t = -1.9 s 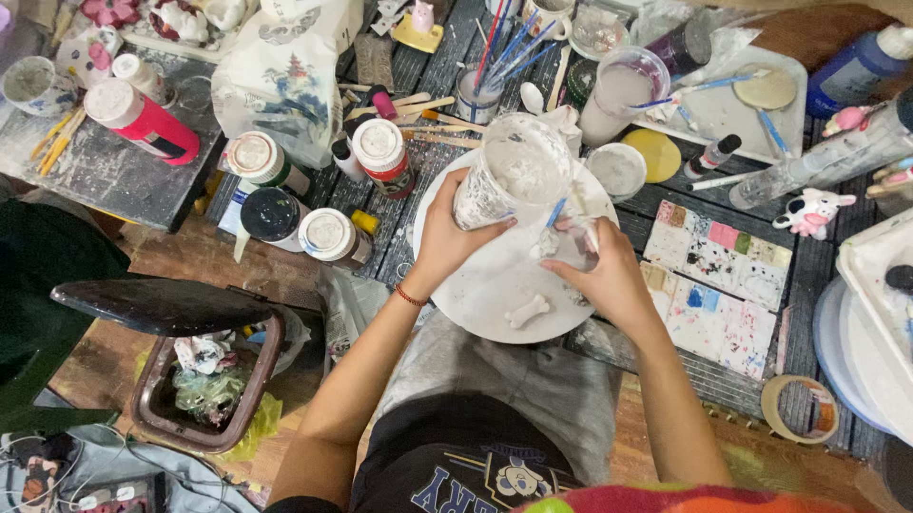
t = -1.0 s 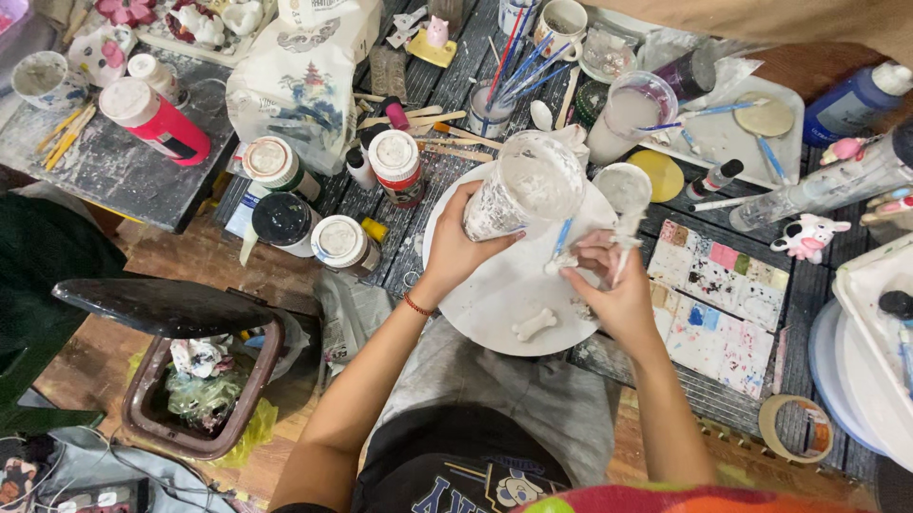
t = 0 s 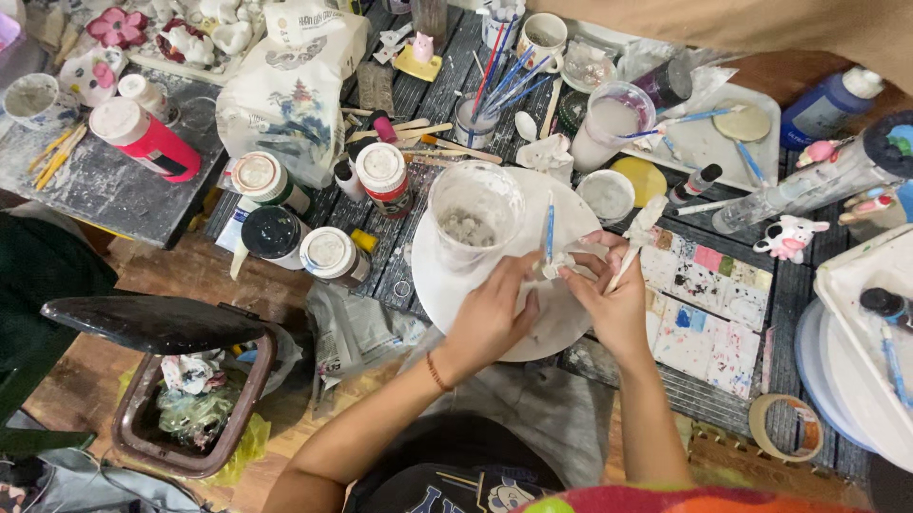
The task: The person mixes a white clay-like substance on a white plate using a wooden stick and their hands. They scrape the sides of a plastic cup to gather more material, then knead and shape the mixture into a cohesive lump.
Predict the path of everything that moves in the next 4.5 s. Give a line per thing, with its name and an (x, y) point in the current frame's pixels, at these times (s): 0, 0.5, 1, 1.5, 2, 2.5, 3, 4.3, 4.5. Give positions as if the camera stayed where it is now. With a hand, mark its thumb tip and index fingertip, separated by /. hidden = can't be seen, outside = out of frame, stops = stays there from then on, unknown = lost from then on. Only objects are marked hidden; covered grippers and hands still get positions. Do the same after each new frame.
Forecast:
wooden stick: (633, 249) (663, 262) (645, 273) (623, 290) (590, 321) (593, 329) (599, 338) (585, 327) (586, 329)
blue-handled brush: (549, 232) (539, 232) (553, 251) stops
grey-white clay lump: (559, 265) (596, 264) (594, 274) (580, 312) stops
left hand: (531, 301)/(534, 262) (511, 284)/(530, 243) (514, 290)/(533, 267) (508, 300)/(523, 276) (501, 296)/(512, 280) stops
right hand: (567, 275)/(604, 262) (602, 274)/(635, 254) (606, 280)/(617, 270) (624, 308)/(616, 304) (605, 330)/(601, 328) (600, 341)/(600, 341) (611, 359)/(611, 358) (582, 357)/(589, 344) (589, 368)/(592, 353)

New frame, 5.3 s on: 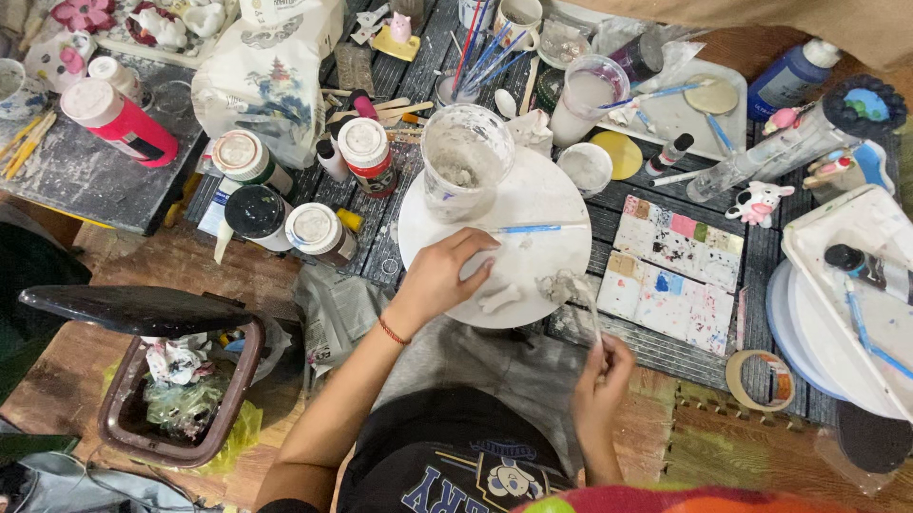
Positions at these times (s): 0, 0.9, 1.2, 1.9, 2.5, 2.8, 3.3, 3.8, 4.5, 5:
clear plastic cup smeared with clay: (465, 161) (465, 161) (465, 161) (465, 161) (467, 136) (455, 145) (503, 206) (483, 241) stops
wooden stick: (593, 316) (588, 313) (604, 307) (585, 286) (564, 291) (571, 316) (632, 317) (579, 297) hidden hidden
left hand: (493, 268)/(494, 246) (536, 304)/(537, 226) (536, 303)/(540, 224) (478, 213)/(389, 179) (467, 184)/(425, 148) (468, 187)/(426, 152) (481, 228)/(469, 166) (494, 243)/(479, 196) (491, 245)/(485, 196) (492, 252)/(492, 191)
right hand: (595, 351)/(604, 339) (583, 347)/(577, 333) (595, 339)/(604, 334) (582, 305)/(590, 294) (566, 323)/(572, 318) (574, 343)/(580, 340) (644, 337)/(655, 332) (580, 300)/(593, 290) (538, 257)/(538, 252) (512, 257)/(509, 231)

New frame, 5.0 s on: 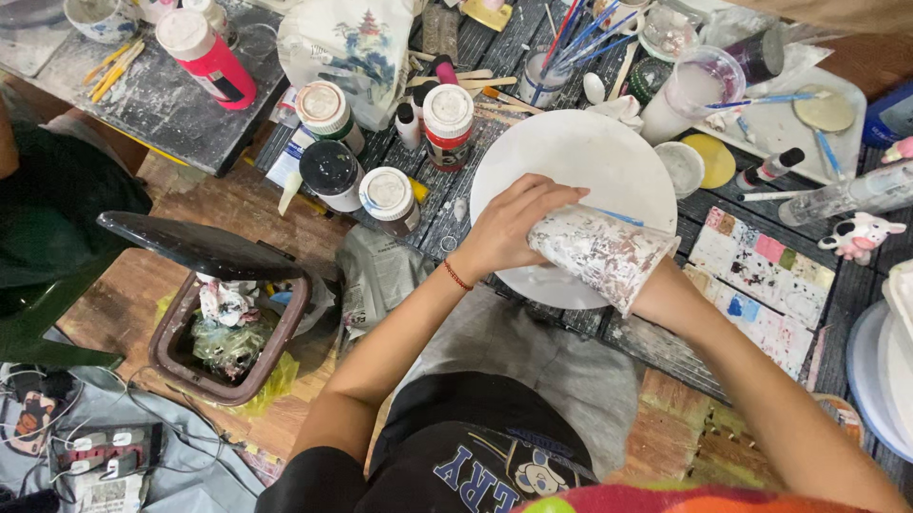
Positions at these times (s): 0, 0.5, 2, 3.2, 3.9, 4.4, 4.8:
clear plastic cup smeared with clay: (602, 254) (603, 235) (628, 238) (626, 235) (626, 230) (599, 197) (575, 180)
wooden stick: hidden hidden hidden hidden hidden (699, 246) (699, 280)
left hand: (565, 255)/(583, 192) (535, 164)/(571, 158) (541, 171)/(563, 171) (542, 181)/(564, 187) (542, 157)/(568, 172) (515, 153)/(541, 155) (484, 153)/(504, 152)
right hand: (584, 262)/(582, 233) (588, 265)/(577, 247) (601, 247)/(572, 207) (584, 241)/(556, 217) (647, 255)/(633, 237) (697, 253)/(698, 278) (706, 286)/(690, 299)

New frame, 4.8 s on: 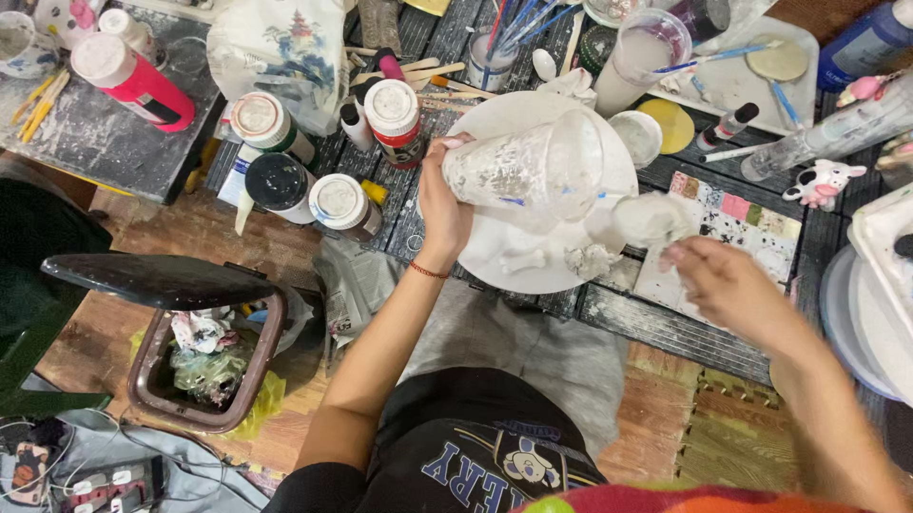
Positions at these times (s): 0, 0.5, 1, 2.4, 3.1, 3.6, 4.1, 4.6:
clear plastic cup smeared with clay: (528, 168) (510, 203) (493, 233) (475, 46) (425, 10) (438, 3) (457, 45) (457, 45)
wooden stick: (668, 254) (616, 254) (619, 256) (651, 236) (619, 197) (599, 159) (660, 195) (654, 290)
left hand: (437, 149)/(457, 146) (448, 152)/(463, 159) (451, 164)/(461, 173) (518, 103)/(483, 57) (452, 21)/outside (447, 29)/(404, 3) (525, 97)/(456, 49) (568, 307)/(580, 201)
right hand: (674, 259)/(661, 273) (618, 266)/(629, 263) (642, 288)/(627, 241) (670, 260)/(670, 238) (633, 213)/(632, 195) (608, 173)/(611, 157) (653, 197)/(664, 193) (656, 285)/(653, 280)

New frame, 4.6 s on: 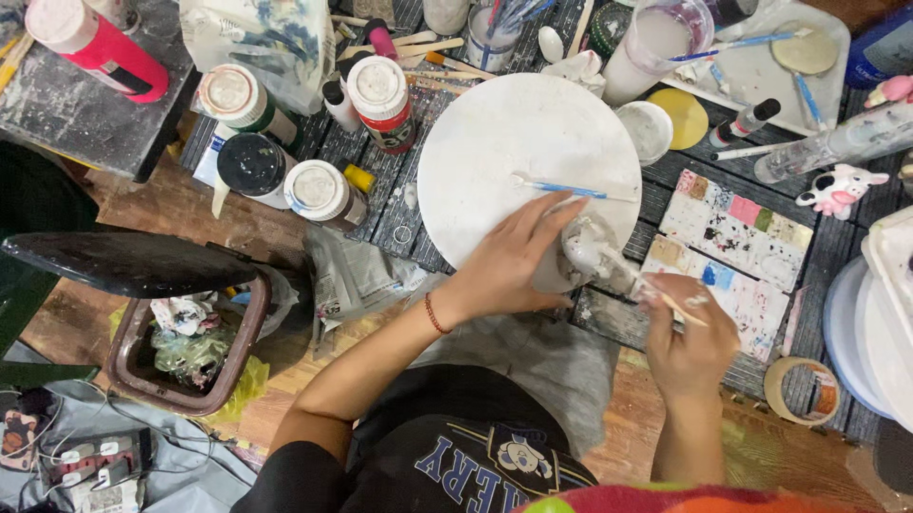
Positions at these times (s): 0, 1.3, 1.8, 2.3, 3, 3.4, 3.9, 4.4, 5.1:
wooden stick: (656, 292) (641, 269) (633, 298) (644, 295) (642, 277) (626, 257) (661, 253) (705, 278) (663, 254)
grey-white clay lump: (588, 247) (575, 260) (588, 249) (599, 246) (603, 234) (602, 235) (597, 244) (611, 250) (600, 246)
left hand: (564, 306)/(583, 196) (533, 273)/(547, 212) (526, 274)/(538, 202) (501, 207)/(511, 154) (567, 306)/(578, 205) (571, 305)/(574, 199) (573, 309)/(572, 194) (574, 306)/(574, 197) (575, 306)/(578, 200)
right hand: (660, 286)/(657, 281) (647, 259)/(639, 267) (629, 288)/(627, 288) (640, 287)/(641, 287) (639, 276)/(639, 265) (620, 256)/(624, 251) (680, 239)/(652, 252) (727, 262)/(713, 277) (687, 240)/(680, 254)

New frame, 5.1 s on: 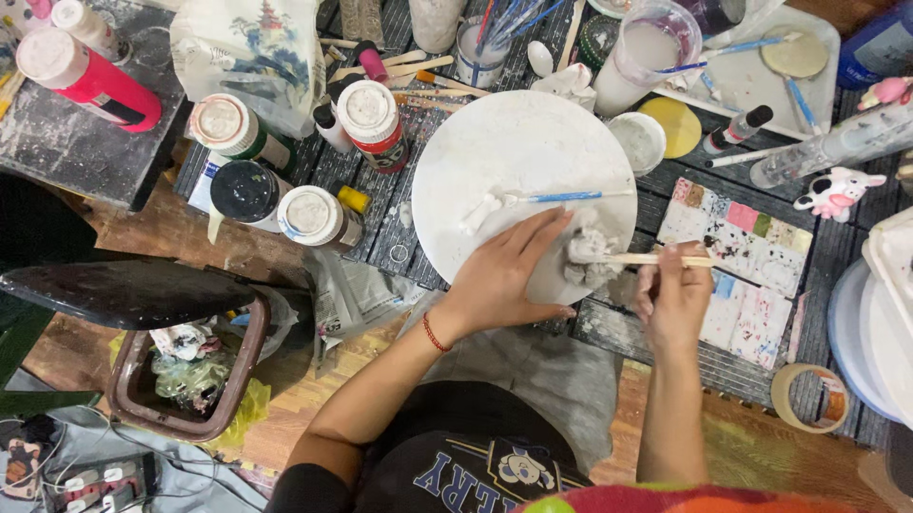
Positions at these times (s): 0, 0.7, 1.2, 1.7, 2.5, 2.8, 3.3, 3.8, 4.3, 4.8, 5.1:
wooden stick: (653, 259) (704, 269) (648, 269) (647, 220) (732, 262) (652, 266) (637, 250) (637, 248) (709, 261) (675, 281) (659, 286)
left hand: (567, 315)/(565, 210) (566, 276)/(559, 198) (554, 273)/(568, 204) (548, 266)/(561, 212) (556, 269)/(571, 207) (554, 268)/(573, 201) (550, 283)/(573, 218) (559, 273)/(581, 238) (557, 283)/(577, 241) (545, 292)/(584, 225) (549, 296)/(579, 221)
right hand: (676, 245)/(670, 259) (712, 264)/(715, 271) (628, 270)/(624, 257) (645, 212)/(630, 220) (762, 237)/(721, 262) (691, 247)/(664, 262) (672, 235)/(652, 257) (676, 231)/(656, 253) (746, 249)/(725, 260) (694, 273)/(673, 277) (690, 275)/(669, 279)

